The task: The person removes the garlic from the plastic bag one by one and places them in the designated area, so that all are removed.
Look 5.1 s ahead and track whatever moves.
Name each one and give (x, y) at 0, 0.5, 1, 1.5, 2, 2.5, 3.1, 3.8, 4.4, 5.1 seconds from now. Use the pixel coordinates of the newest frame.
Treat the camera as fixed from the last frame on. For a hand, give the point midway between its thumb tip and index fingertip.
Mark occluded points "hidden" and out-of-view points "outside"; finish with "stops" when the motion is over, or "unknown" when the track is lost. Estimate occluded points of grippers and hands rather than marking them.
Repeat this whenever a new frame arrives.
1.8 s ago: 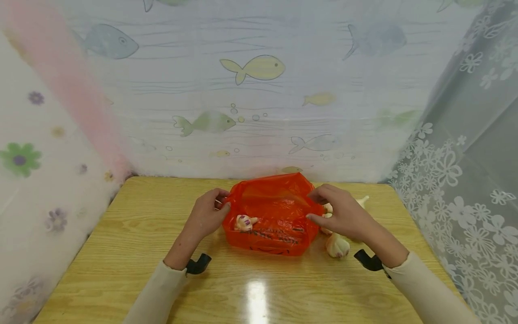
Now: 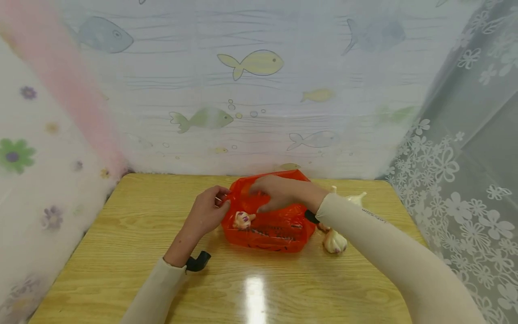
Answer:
white garlic bulb with purple streaks: (242, 220) (242, 220) (242, 220) (242, 220) (245, 221) (249, 218) (253, 211) (265, 200) (274, 194) (293, 197)
right hand: (251, 204) (249, 212) (246, 218) (240, 223) (243, 221) (246, 220) (248, 215) (259, 205) (266, 201) (285, 202)

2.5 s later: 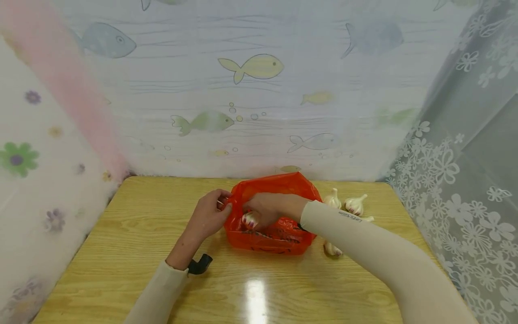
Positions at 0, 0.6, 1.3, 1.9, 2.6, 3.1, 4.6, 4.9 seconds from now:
white garlic bulb with purple streaks: (250, 220) (254, 213) (266, 202) (275, 196) (294, 199) (311, 201) (356, 231) (362, 238)
right hand: (247, 222) (248, 217) (259, 207) (267, 203) (285, 204) (303, 205) (348, 232) (353, 241)

